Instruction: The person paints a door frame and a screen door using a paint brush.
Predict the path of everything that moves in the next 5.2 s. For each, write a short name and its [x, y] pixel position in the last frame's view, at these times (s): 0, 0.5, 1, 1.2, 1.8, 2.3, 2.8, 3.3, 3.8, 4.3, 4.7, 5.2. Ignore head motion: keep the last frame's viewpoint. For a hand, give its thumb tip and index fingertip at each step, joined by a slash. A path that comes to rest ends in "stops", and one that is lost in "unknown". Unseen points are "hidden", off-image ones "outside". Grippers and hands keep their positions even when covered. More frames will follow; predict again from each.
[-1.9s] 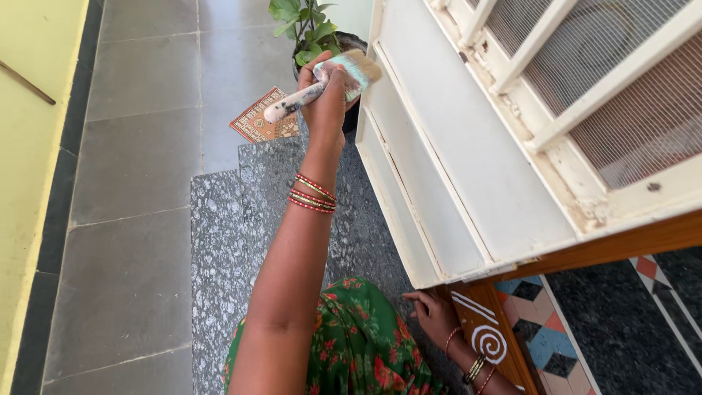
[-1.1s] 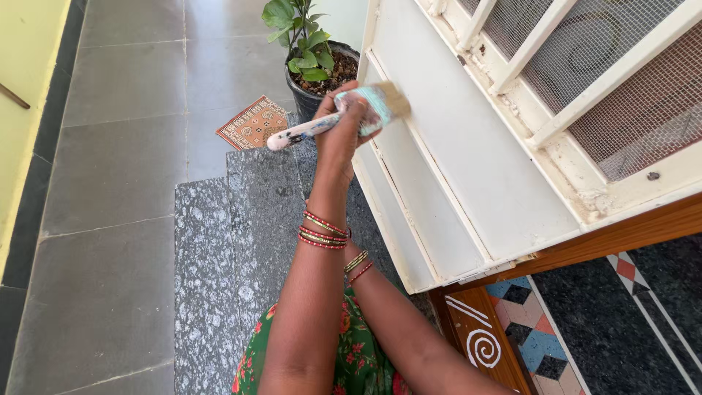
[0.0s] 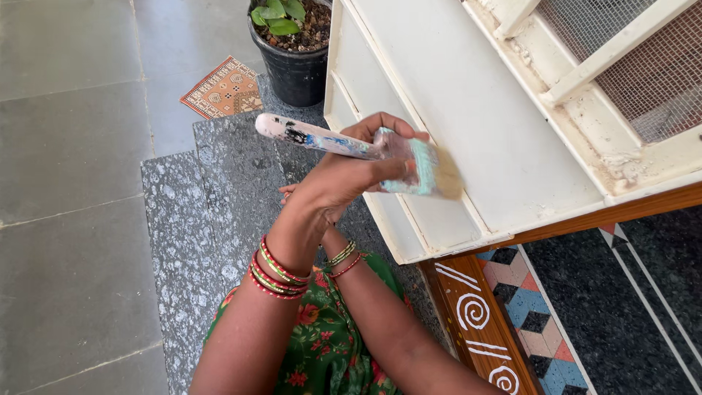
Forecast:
paint brush with pale pink handle: [367, 151] [374, 174] [391, 202] [385, 202] [426, 243] [406, 182] [403, 188] [389, 191] [373, 177] [361, 174] [361, 169] [369, 181]
left hand: [410, 161]/[405, 130] [422, 185]/[420, 157] [439, 209]/[435, 182] [427, 198]/[416, 171] [452, 231]/[461, 199] [457, 193]/[460, 145] [452, 191]/[458, 150] [434, 201]/[447, 171] [419, 186]/[422, 151] [408, 176]/[412, 145] [406, 167]/[406, 145] [415, 181]/[418, 156]
right hand: [292, 195]/[282, 188] [278, 191]/[272, 187] [280, 193]/[273, 188] [281, 190]/[274, 186] [271, 191]/[265, 189] [271, 190]/[263, 189] [273, 200]/[266, 198] [273, 198]/[268, 196] [269, 192]/[263, 190] stops

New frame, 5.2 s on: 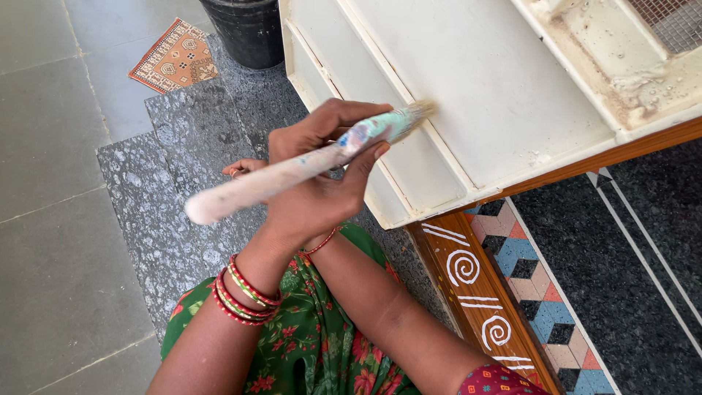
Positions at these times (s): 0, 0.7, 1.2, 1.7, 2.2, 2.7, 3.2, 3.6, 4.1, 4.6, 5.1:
paint brush with pale pink handle: [332, 154] [359, 179] [364, 190] [362, 178] [348, 170] [330, 148] [299, 118] [318, 138] [363, 179] [360, 174] [372, 190]
left hand: [387, 149]/[387, 119] [409, 193]/[420, 167] [375, 189]/[418, 163] [390, 174]/[414, 149] [364, 158]/[398, 130] [355, 129]/[373, 104] [351, 112]/[349, 81] [368, 140]/[375, 112] [387, 211]/[404, 187] [353, 183]/[383, 172] [368, 207]/[393, 192]

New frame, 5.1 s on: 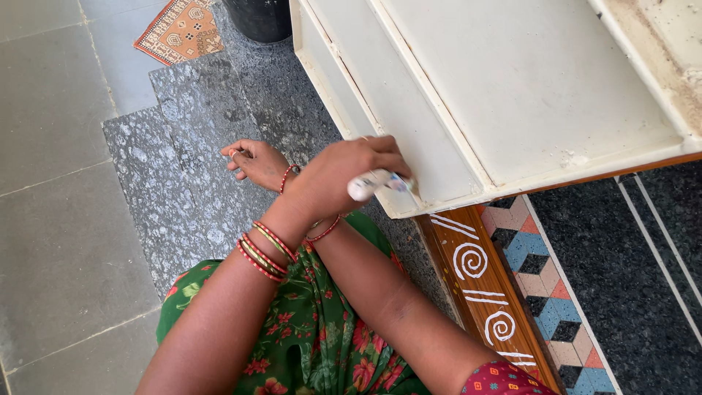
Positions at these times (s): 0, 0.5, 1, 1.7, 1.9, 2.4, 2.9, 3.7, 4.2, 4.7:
paint brush with pale pink handle: [386, 179] [386, 176] [360, 136] [323, 99] [323, 97] [312, 90] [322, 97] [254, 43] [238, 1] outside
left hand: [381, 196]/[409, 182] [378, 184]/[407, 173] [356, 129]/[379, 115] [321, 99]/[341, 75] [328, 110]/[358, 94] [339, 106]/[347, 84] [334, 101]/[342, 81] [302, 61]/[295, 45] outside [279, 0]/outside

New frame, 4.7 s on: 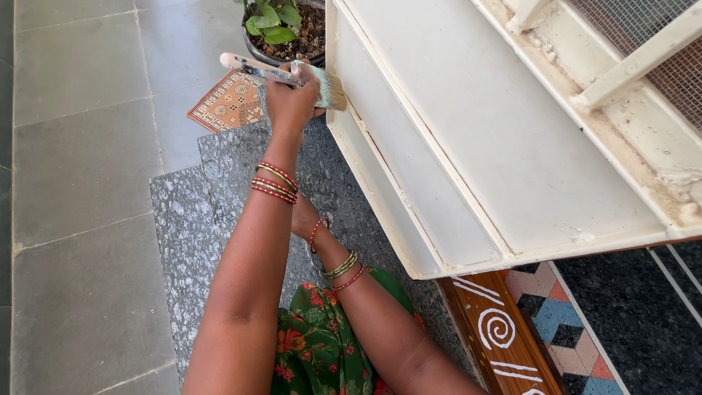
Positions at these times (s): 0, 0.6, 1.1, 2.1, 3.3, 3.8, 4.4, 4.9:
paint brush with pale pink handle: [290, 78] [282, 77] [297, 86] [293, 80] [315, 132] [318, 131] [350, 169] [376, 201]
left hand: [318, 82]/[313, 66] [317, 97]/[319, 82] [318, 86]/[313, 72] [317, 85]/[315, 70] [328, 127]/[324, 121] [330, 128]/[327, 124] [374, 186]/[368, 176] [392, 202]/[388, 199]
right hand: [268, 213]/[273, 204] [263, 211]/[269, 211] [266, 214]/[269, 202] [263, 212]/[267, 206] [259, 247]/[256, 236] [259, 247]/[252, 233] [265, 250]/[265, 231] [264, 256]/[265, 245]

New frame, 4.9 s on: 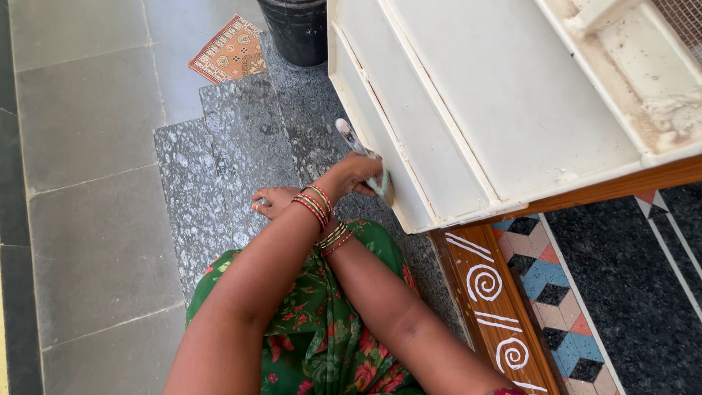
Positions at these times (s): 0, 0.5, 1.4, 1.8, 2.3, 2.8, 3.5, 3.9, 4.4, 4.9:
paint brush with pale pink handle: [365, 157] [350, 131] [366, 153] [378, 168] [323, 73] outside outside [457, 30] [495, 22] [481, 5]
left hand: [380, 158]/[377, 156] [365, 135]/[363, 121] [380, 162]/[366, 142] [396, 177]/[391, 164] [341, 58]/[321, 38] outside outside [557, 82]/outside [627, 62]/[584, 2] [614, 36]/outside
right hand: [255, 209]/[256, 199] [251, 206]/[249, 193] [251, 207]/[250, 196] [250, 207]/[249, 197] [253, 207]/[252, 194] [264, 228]/[256, 208] [264, 234]/[257, 215] [262, 229]/[256, 211] stops

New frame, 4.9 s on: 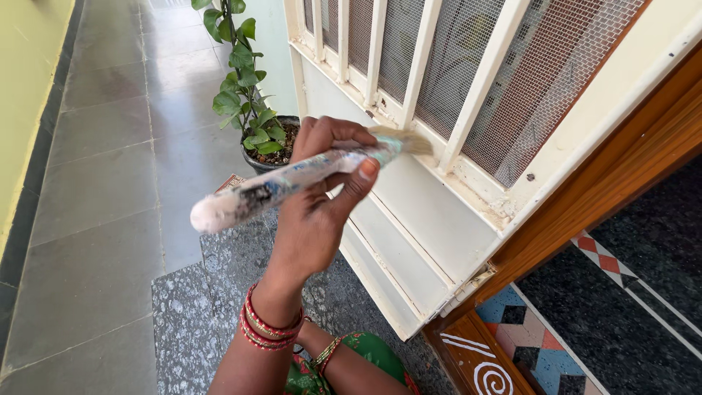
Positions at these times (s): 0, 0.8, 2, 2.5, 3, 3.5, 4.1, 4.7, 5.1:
paint brush with pale pink handle: [327, 163] [300, 138] [328, 229] [338, 252] [336, 224] [341, 246] [274, 187] [263, 139] [258, 127]
left hand: [387, 170]/[381, 152] [336, 123]/[346, 120] [389, 238]/[392, 206] [411, 280]/[420, 254] [406, 226]/[414, 208] [415, 250]/[413, 221] [311, 173]/[318, 154] [312, 127]/[306, 118] [314, 108]/[308, 106]
right hand: [253, 332]/[249, 317] [252, 328]/[249, 313] [422, 294]/[435, 296] [448, 227]/[493, 209] [449, 229]/[476, 212] [450, 230]/[472, 216] [348, 276]/[358, 270] [274, 279]/[276, 264] [267, 289]/[274, 266]

